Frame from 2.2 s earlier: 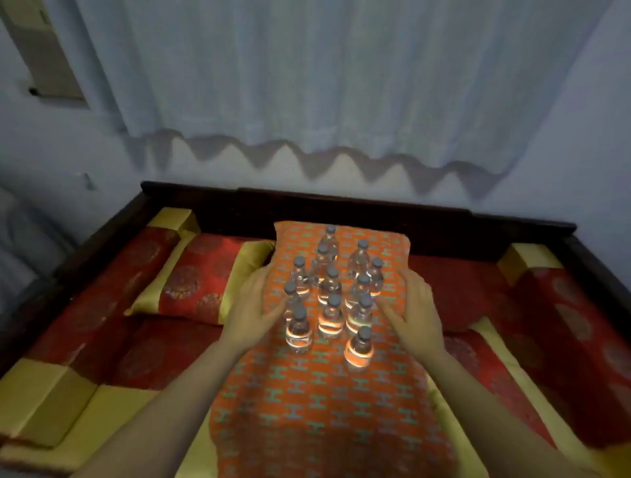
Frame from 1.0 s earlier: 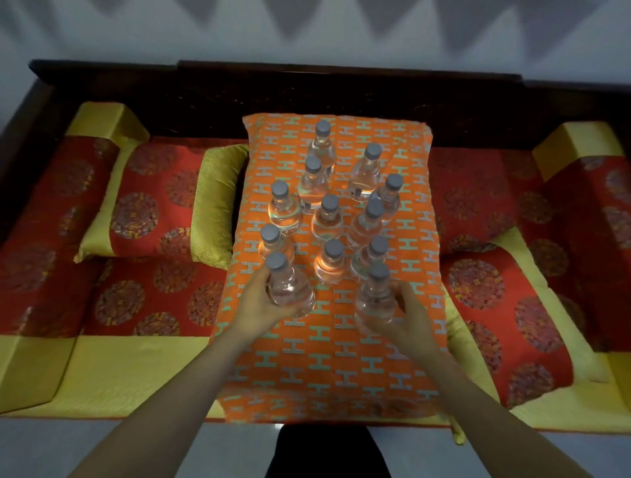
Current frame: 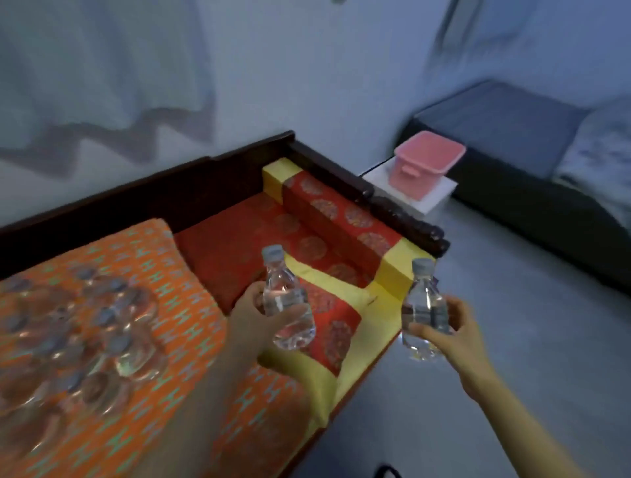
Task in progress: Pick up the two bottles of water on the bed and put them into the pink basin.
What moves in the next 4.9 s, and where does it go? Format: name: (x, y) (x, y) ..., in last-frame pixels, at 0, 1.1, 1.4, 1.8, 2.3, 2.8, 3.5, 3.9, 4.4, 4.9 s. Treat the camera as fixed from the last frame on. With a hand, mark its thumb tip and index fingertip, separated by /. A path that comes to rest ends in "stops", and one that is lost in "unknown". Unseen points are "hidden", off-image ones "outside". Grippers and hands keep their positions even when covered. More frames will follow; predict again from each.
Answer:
small clear water bottle with gray cap: (287, 301) (498, 179) (505, 147) (492, 134) (450, 130) (425, 145) (416, 160) (420, 152) (421, 146) (428, 139)
small clear water bottle with gray cap: (424, 310) (588, 188) (577, 157) (544, 124) (488, 120) (440, 141) (427, 154) (426, 146) (426, 144) (437, 128)
left hand: (307, 316)/(284, 300) (510, 184)/(487, 180) (516, 154)/(493, 150) (501, 139)/(478, 140) (456, 136)/(440, 132) (435, 150)/(420, 147) (423, 164)/(408, 160) (423, 158)/(417, 151) (423, 151)/(420, 149) (427, 137)/(418, 134)
right hand: (406, 333)/(429, 308) (575, 199)/(590, 188) (566, 168)/(576, 157) (538, 135)/(539, 126) (485, 128)/(485, 120) (438, 146)/(438, 143) (430, 158)/(424, 152) (427, 146)/(425, 145) (433, 145)/(423, 141) (439, 127)/(435, 124)

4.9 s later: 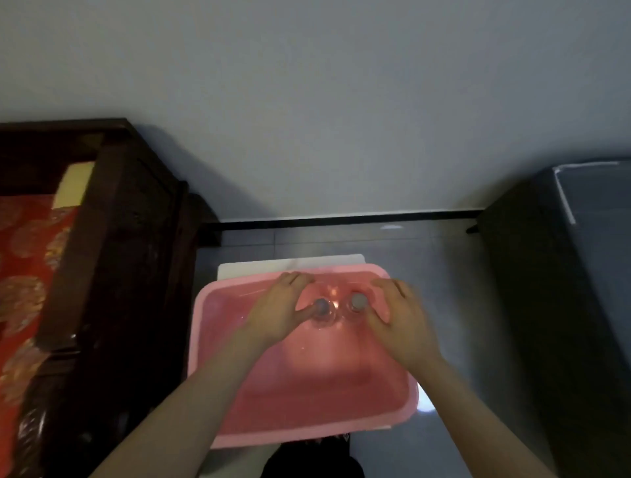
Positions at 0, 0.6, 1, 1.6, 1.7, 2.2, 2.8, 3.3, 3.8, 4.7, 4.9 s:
left hand: (320, 305)/(316, 278) outside unknown
right hand: (364, 306)/(365, 287) outside outside outside outside outside outside outside outside outside outside

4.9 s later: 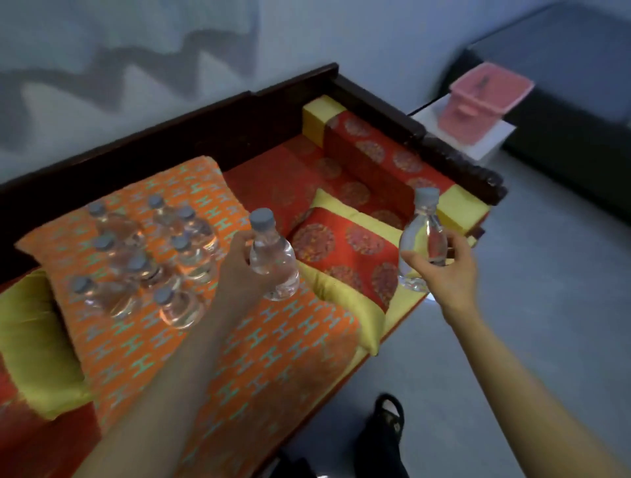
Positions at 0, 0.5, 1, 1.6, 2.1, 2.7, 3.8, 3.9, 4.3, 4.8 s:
small clear water bottle with gray cap: (272, 256) (470, 184) (540, 133) (566, 86) (554, 67) (500, 69) (463, 111) (464, 109) stops
small clear water bottle with gray cap: (422, 241) outside outside outside outside (547, 42) (482, 106) (485, 101) (477, 97) (471, 96)
left hand: (293, 268)/(268, 241) (494, 201)/(477, 170) (562, 145)/(547, 118) (584, 94)/(573, 72) (577, 68)/(553, 58) (517, 64)/(498, 58) (473, 103)/(463, 102) (473, 101)/(461, 99) (469, 101)/(468, 97) (468, 101)/(465, 97)
right hand: (404, 251)/(428, 236) (613, 209)/outside outside outside outside (545, 50)/(548, 36) (486, 108)/(480, 101) (488, 102)/(483, 95) (481, 96)/(479, 94) (478, 95)/(472, 91)

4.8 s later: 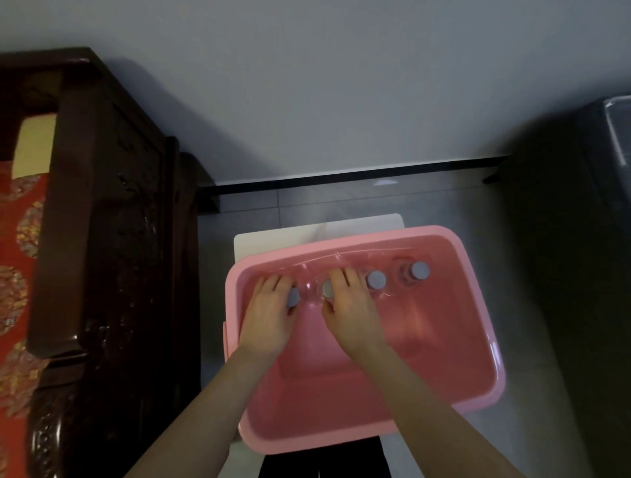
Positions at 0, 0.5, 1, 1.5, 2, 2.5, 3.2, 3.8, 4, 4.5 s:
left hand: (296, 304)/(295, 291) (290, 254)/(275, 212) outside unknown
right hand: (335, 304)/(329, 284) (360, 217)/(369, 181) (160, 292)/(121, 227) unknown

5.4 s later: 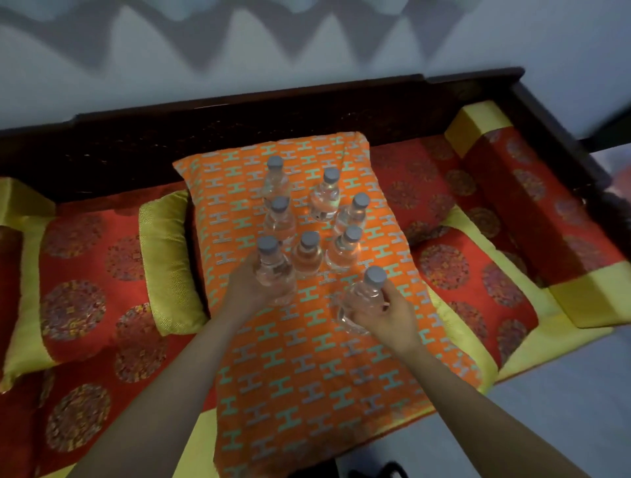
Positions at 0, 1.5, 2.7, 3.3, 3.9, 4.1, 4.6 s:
small clear water bottle with gray cap: (274, 269) outside outside outside outside outside outside
small clear water bottle with gray cap: (362, 300) outside outside outside outside outside outside
left hand: (295, 284)/(277, 258) outside outside outside outside outside outside
right hand: (345, 314)/(358, 284) outside outside outside outside outside outside

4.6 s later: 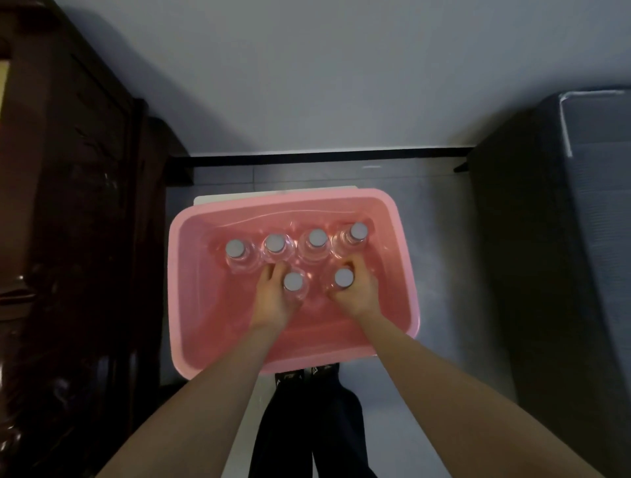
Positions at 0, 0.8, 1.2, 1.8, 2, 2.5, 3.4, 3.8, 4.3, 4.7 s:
small clear water bottle with gray cap: (294, 285) (300, 279) (326, 275) (325, 282) (325, 282) (325, 282) hidden hidden hidden hidden
small clear water bottle with gray cap: (341, 278) (344, 273) (354, 269) (362, 275) (362, 275) (362, 275) hidden hidden hidden hidden
left hand: (302, 302)/(293, 272) (301, 290)/(304, 271) (326, 286)/(329, 268) (289, 192)/(295, 195) (185, 191)/(198, 189) outside unknown
right hand: (330, 290)/(339, 270) (348, 277)/(346, 269) (368, 274)/(356, 262) (366, 211)/(369, 192) (346, 214)/(344, 193) outside unknown

